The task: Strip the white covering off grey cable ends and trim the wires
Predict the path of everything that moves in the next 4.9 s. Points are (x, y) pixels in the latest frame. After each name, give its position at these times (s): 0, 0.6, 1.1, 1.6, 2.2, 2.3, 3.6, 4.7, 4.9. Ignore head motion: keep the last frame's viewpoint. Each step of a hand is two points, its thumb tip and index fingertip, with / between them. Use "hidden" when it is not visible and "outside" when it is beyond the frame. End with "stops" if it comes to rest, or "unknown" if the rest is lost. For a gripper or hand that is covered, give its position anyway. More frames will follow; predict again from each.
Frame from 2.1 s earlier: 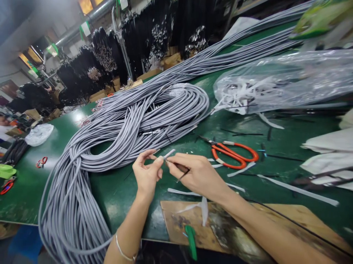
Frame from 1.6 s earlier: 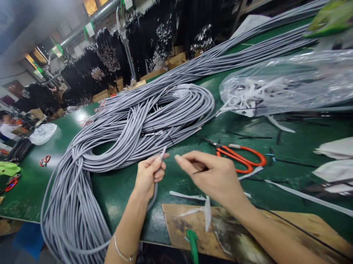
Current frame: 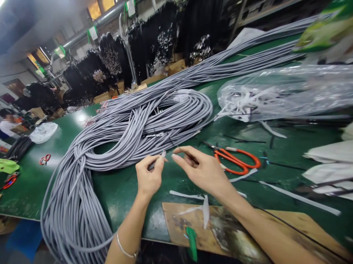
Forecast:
orange-handled scissors: (234, 159) (234, 159) (234, 159) (234, 159) (234, 159) (234, 159) (217, 152) (197, 157) (201, 158)
grey cable: (156, 162) (168, 169) (166, 168) (169, 169) (172, 174) (173, 175) (163, 164) (169, 167) (162, 160)
thin black pick: (191, 159) (192, 156) (196, 165) (198, 161) (200, 156) (199, 156) (190, 167) hidden hidden
left hand: (161, 157)/(170, 161) (172, 166)/(177, 169) (173, 164)/(178, 172) (173, 166)/(179, 178) (180, 172)/(182, 181) (181, 175)/(183, 181) (168, 163)/(171, 161) (169, 165)/(171, 158) (159, 163)/(168, 158)
right hand: (171, 155)/(172, 156) (169, 161)/(178, 169) (171, 156)/(173, 164) (173, 160)/(175, 168) (173, 162)/(180, 171) (172, 163)/(181, 171) (213, 151)/(217, 153) (176, 150)/(188, 152) (174, 153)/(185, 153)

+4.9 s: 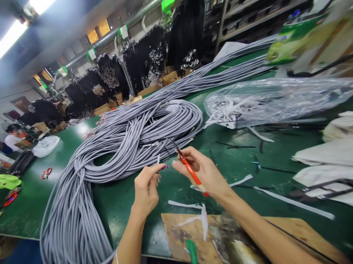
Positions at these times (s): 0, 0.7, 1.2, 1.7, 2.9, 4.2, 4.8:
orange-handled scissors: (189, 168) (178, 185) (186, 174) (180, 170) (181, 176) (174, 185) (177, 189)
grey cable: (158, 171) (154, 174) (153, 176) (159, 174) (157, 178) (146, 173) (147, 172)
left hand: (155, 173)/(164, 168) (149, 181)/(162, 190) (159, 173)/(162, 168) (163, 174)/(166, 170) (160, 166)/(162, 171) (149, 175)/(157, 182) (156, 171)/(149, 167)
right hand: (167, 163)/(179, 163) (162, 179)/(170, 181) (164, 172)/(176, 172) (167, 169)/(170, 170) (162, 171)/(171, 172) (162, 177)/(167, 178) (164, 177)/(179, 190)

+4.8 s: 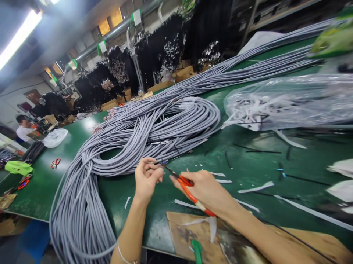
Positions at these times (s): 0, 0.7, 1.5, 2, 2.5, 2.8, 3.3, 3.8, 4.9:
orange-handled scissors: (186, 188) (190, 176) (186, 182) (186, 182) (228, 163) (245, 170) stops
grey cable: (155, 169) (161, 170) (156, 168) (159, 168) (155, 207) outside hidden hidden hidden
grey cable: hidden hidden hidden hidden hidden hidden hidden (97, 185) (208, 225)
left hand: (165, 168)/(157, 164) (170, 156)/(163, 159) (167, 167)/(162, 168) (169, 169)/(161, 172) (162, 195)/(158, 201) outside (124, 162)/(126, 159) (101, 183)/(103, 182) (224, 214)/(221, 215)
right hand: (173, 175)/(188, 189) (170, 162)/(192, 175) (168, 173)/(180, 178) (175, 171)/(185, 179) (227, 158)/(226, 160) (188, 160)/(183, 161) (185, 164)/(184, 165) (181, 166)/(181, 157) (186, 159)/(184, 158)

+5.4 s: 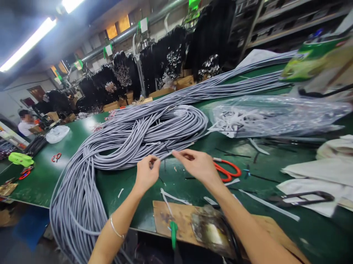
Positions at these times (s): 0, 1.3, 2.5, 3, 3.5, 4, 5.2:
grey cable: (162, 158) (158, 163) (154, 159) (157, 158) (160, 165) (161, 160) (159, 158)
left hand: (157, 160)/(162, 162) (162, 160)/(167, 158) (155, 155)/(159, 151) (159, 157)/(164, 158) (161, 161)/(167, 162) stops
right hand: (171, 150)/(179, 159) (167, 157)/(168, 169) (168, 158)/(167, 164) (169, 157)/(169, 164) (163, 166)/(162, 173) (167, 157)/(167, 158) (167, 159)/(165, 166)

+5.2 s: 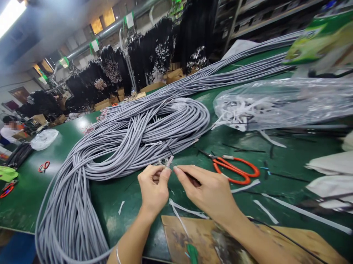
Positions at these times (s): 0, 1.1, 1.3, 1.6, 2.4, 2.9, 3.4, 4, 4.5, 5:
grey cable: (164, 166) (170, 173) (169, 177) (171, 174) (169, 173) (171, 175) (165, 169) (163, 173) (163, 173) (162, 179)
thin black pick: (191, 178) (187, 160) (187, 160) (188, 162) (185, 163) (186, 161) (185, 165) (186, 177) (193, 174) (190, 174)
left hand: (169, 167)/(172, 172) (174, 167)/(172, 171) (183, 175)/(176, 168) (177, 173)/(178, 172) (172, 174)/(173, 175) (183, 179)/(172, 178) (178, 172)/(163, 164) (166, 175)/(175, 168) (164, 164)/(171, 171) unknown
right hand: (176, 169)/(173, 177) (177, 162)/(173, 158) (178, 161)/(173, 158) (178, 162)/(174, 159) (175, 161)/(179, 173) (176, 158)/(182, 171) (170, 169)/(171, 162) (168, 179)/(168, 175) (172, 167)/(168, 169) (169, 169)/(172, 173)

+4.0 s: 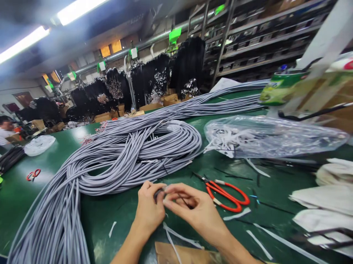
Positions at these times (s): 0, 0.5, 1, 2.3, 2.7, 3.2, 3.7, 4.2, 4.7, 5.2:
grey cable: (159, 192) (159, 192) (157, 198) (166, 196) (164, 193) (159, 192) (161, 198) (159, 195) (167, 199) (160, 193)
thin black pick: (181, 198) (188, 195) (185, 196) (188, 186) (179, 197) (195, 197) (190, 202) (190, 199) hidden hidden
left hand: (161, 194)/(171, 189) (160, 183)/(167, 191) unknown
right hand: (163, 198)/(164, 195) (168, 186)/(164, 188) (165, 188)/(167, 193) (174, 186)/(167, 187) (174, 193)/(162, 193) (176, 187)/(170, 186) (170, 186)/(186, 205) (170, 187)/(170, 192) (172, 193)/(179, 200) (166, 187)/(167, 197)

